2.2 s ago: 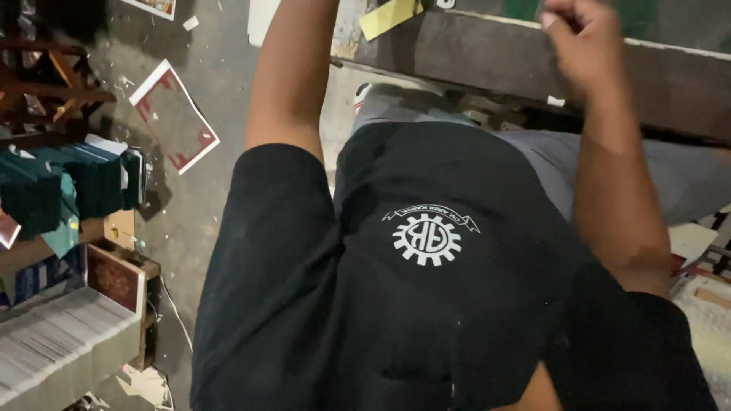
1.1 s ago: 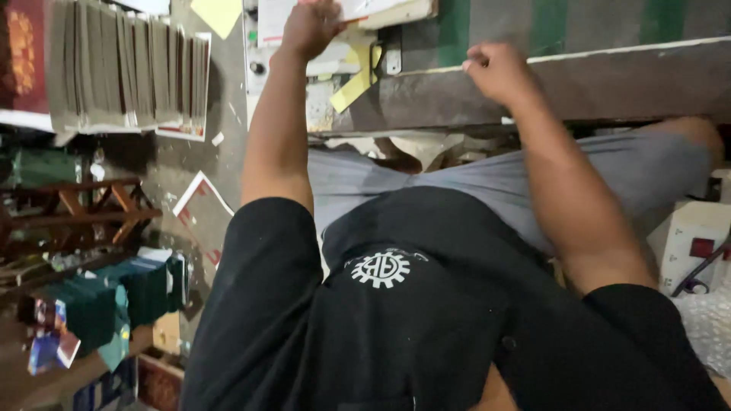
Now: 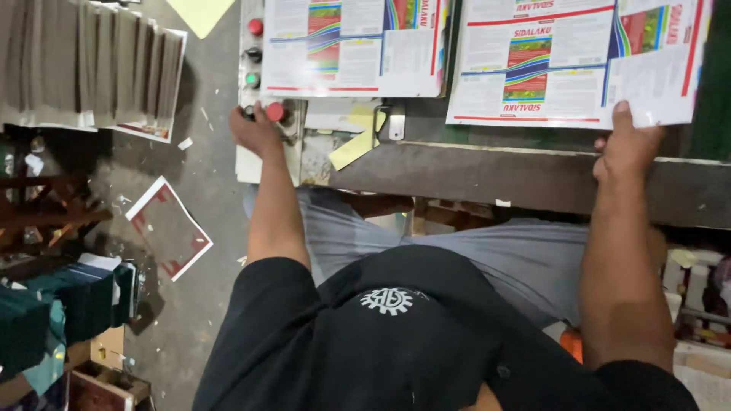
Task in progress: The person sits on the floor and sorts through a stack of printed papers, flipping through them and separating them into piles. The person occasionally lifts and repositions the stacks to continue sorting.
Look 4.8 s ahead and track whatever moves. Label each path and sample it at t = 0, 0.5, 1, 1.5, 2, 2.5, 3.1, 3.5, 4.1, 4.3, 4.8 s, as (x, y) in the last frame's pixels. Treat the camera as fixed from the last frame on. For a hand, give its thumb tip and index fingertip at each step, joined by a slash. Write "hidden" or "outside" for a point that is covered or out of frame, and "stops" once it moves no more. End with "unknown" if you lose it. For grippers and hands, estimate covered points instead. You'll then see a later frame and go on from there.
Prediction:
printed label sheet: (577, 55) outside outside outside outside outside outside outside hidden hidden hidden
printed label sheet: (354, 43) (354, 43) (354, 43) (354, 43) (354, 43) (354, 43) (354, 43) outside (482, 13) outside outside
black control knob: (249, 112) (245, 96) (247, 119) (248, 120) (244, 114) (250, 114) (253, 103) stops
left hand: (259, 104)/(243, 108) (254, 91)/(239, 93) (257, 110)/(241, 115) (257, 109)/(239, 118) (253, 107)/(242, 113) (256, 109)/(244, 108) (360, 102)/(327, 72) (352, 112)/(353, 93) (381, 98)/(372, 70) (372, 104)/(355, 69) (360, 95)/(362, 87)
right hand: (622, 102)/(636, 91) (583, 68)/(590, 58) (581, 62)/(581, 64) (515, 150)/(538, 129) (499, 148)/(514, 129) (500, 150)/(511, 133) (499, 141)/(509, 127) (478, 151)/(478, 140) (547, 135)/(546, 131) (584, 130)/(587, 122) (589, 20)/(586, 18)

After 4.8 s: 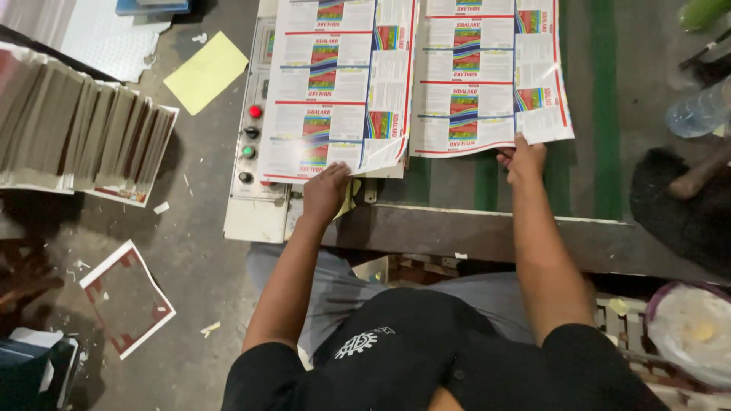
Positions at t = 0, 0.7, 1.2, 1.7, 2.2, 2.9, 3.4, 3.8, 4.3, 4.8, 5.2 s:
printed label sheet: (491, 59) (404, 29) (404, 29) (404, 29) hidden hidden hidden hidden hidden hidden hidden
printed label sheet: (338, 86) (384, 122) (462, 159) (462, 162) (462, 133) (491, 78) (491, 78) (491, 78) hidden hidden hidden
printed label sheet: hidden (280, 96) (280, 96) (280, 96) (280, 96) (337, 89) (348, 98) (398, 135) (489, 147) (484, 126) (479, 88)
printed label sheet: hidden hidden hidden hidden hidden hidden hidden (298, 112) (330, 102) (335, 107) (320, 89)
left hand: (346, 177)/(347, 170) (404, 218)/(402, 197) (235, 177)/(228, 183) (240, 174)/(228, 175) (263, 166)/(242, 155) (340, 169)/(338, 165) (347, 166)/(347, 161) (391, 211)/(390, 196) (334, 180)/(332, 164) (333, 185)/(332, 177) (304, 158)/(304, 149)
right hand: (518, 133)/(516, 131) (456, 206)/(453, 201) (523, 250)/(523, 245) (529, 266)/(533, 259) (527, 225)/(525, 219) (483, 220)/(481, 212) (425, 210)/(420, 200) (460, 212)/(462, 201) (545, 244)/(546, 237) (531, 203)/(534, 196) (513, 213)/(521, 204)

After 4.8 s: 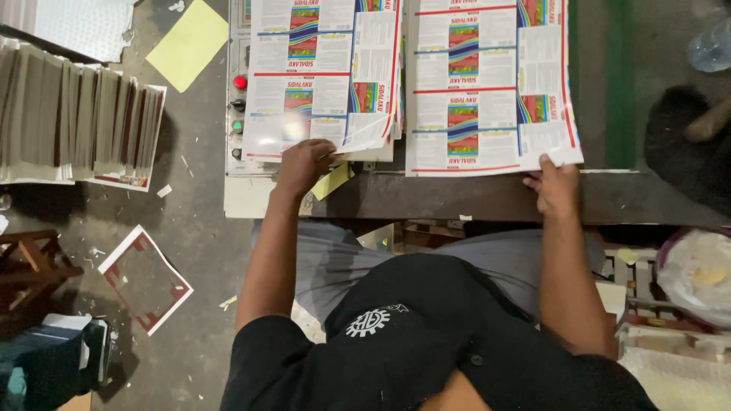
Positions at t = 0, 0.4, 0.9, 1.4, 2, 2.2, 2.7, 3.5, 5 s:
printed label sheet: (491, 78) (484, 31) (484, 31) (484, 31) hidden hidden hidden hidden hidden
printed label sheet: (324, 71) (306, 53) (373, 84) (497, 99) (503, 116) (499, 109) (492, 68) (517, 31) hidden
printed label sheet: hidden (322, 77) (322, 77) (322, 77) (322, 77) (322, 77) (322, 77) (394, 81) (503, 67)
printed label sheet: hidden hidden hidden hidden hidden hidden hidden (279, 64) (328, 76)
left hand: (333, 157)/(331, 148) (298, 131)/(297, 121) (402, 202)/(400, 179) (246, 134)/(235, 137) (246, 150)/(235, 147) (242, 148)/(230, 146) (351, 169)/(340, 137) (429, 197)/(429, 180) (339, 142)/(340, 133)
right hand: (543, 156)/(546, 147) (525, 168)/(533, 158) (439, 177)/(436, 166) (563, 200)/(571, 188) (565, 213)/(565, 205) (558, 206)/(558, 199) (548, 141)/(548, 134) (454, 183)/(450, 173) (546, 164)/(547, 157)

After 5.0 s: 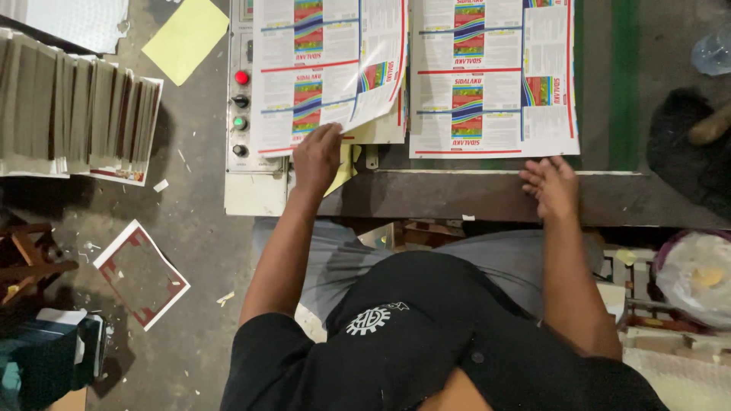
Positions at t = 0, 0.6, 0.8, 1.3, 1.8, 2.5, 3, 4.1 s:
printed label sheet: (329, 69) (404, 89) (436, 101) (499, 116) (490, 101) (500, 49) (500, 49) hidden
printed label sheet: hidden (290, 71) (290, 71) (290, 71) (330, 80) (324, 66) (346, 66) (510, 114)
left hand: (338, 136)/(340, 127) (420, 181)/(419, 163) (365, 137)/(357, 117) (342, 150)/(340, 133) (344, 155)/(340, 145) (326, 139)/(317, 140) (379, 159)/(383, 148) (244, 142)/(239, 143)
right hand: (544, 160)/(545, 154) (469, 179)/(464, 173) (510, 184)/(507, 178) (561, 221)/(558, 216) (541, 197)/(539, 191) (529, 169)/(532, 159) (441, 175)/(437, 158) (571, 211)/(575, 201)

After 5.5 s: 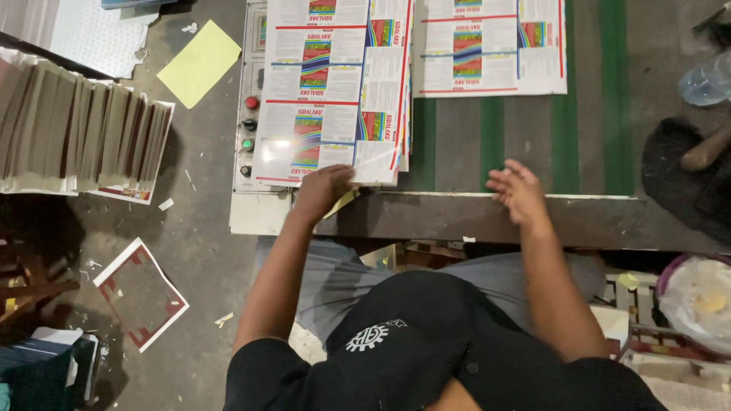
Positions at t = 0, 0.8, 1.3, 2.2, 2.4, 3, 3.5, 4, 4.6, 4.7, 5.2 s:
printed label sheet: (331, 86) (463, 101) (497, 90) (533, 43) (533, 43) hidden hidden hidden hidden hidden hidden
printed label sheet: hidden (315, 96) (336, 94) (409, 108) (454, 114) (496, 117) (512, 77) (512, 77) hidden hidden hidden
printed label sheet: hidden hidden hidden (306, 90) (306, 90) (345, 103) (348, 94) (411, 112) (513, 131) (511, 133) (500, 110)
printed label sheet: hidden hidden hidden hidden hidden hidden hidden (297, 96) (346, 105) stops
left hand: (352, 185)/(349, 172) (386, 183)/(385, 166) (345, 174)/(348, 163) (428, 200)/(428, 175) (383, 168)/(371, 141) (358, 166)/(354, 159) (339, 157)/(339, 147) (440, 214)/(441, 191) (360, 177)/(358, 159) (351, 167)/(352, 157) (355, 164)/(353, 161)
right hand: (507, 172)/(507, 162) (508, 182)/(509, 175) (542, 156)/(544, 148) (477, 188)/(479, 176) (524, 193)/(524, 186) (553, 201)/(556, 192) (547, 157)/(550, 149) (462, 194)/(457, 185) (567, 220)/(567, 212) (564, 223)/(566, 215) (543, 180)/(541, 172)

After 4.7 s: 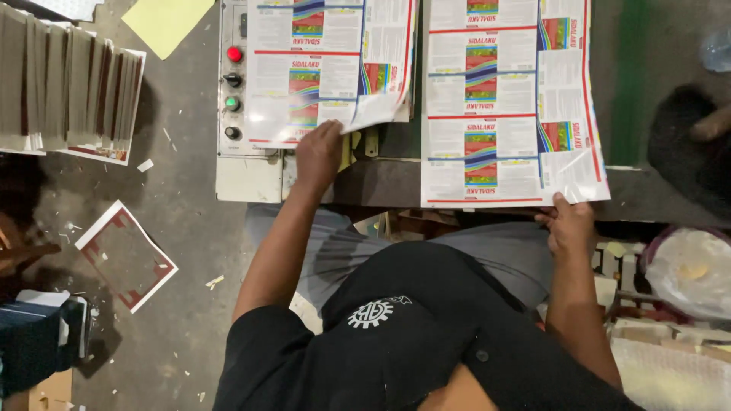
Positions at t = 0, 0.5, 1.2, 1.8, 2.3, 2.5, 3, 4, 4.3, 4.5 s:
printed label sheet: (512, 97) (502, 71) (512, 5) (512, 5) hidden hidden hidden hidden hidden hidden
printed label sheet: (329, 66) (330, 66) (381, 74) (501, 93) (502, 97) (501, 81) (502, 51) hidden hidden hidden
printed label sheet: hidden hidden (258, 34) (258, 34) (333, 66) (332, 63) (345, 56) (510, 105) (501, 99) (497, 84)
left hand: (338, 135)/(339, 124) (342, 132)/(339, 129) (421, 176)/(423, 158) (348, 142)/(335, 117) (335, 123)/(332, 120) (337, 135)/(338, 133) (360, 141)/(361, 127) (334, 136)/(338, 123) (336, 124)/(333, 121) (339, 127)/(336, 124)
right hand: (558, 194)/(560, 186) (539, 149)/(538, 141) (449, 168)/(445, 159) (557, 195)/(558, 186) (546, 194)/(547, 186) (541, 162)/(540, 154) (492, 171)/(491, 160) (550, 204)/(546, 200) (534, 199)/(532, 191) (532, 170)/(531, 163)

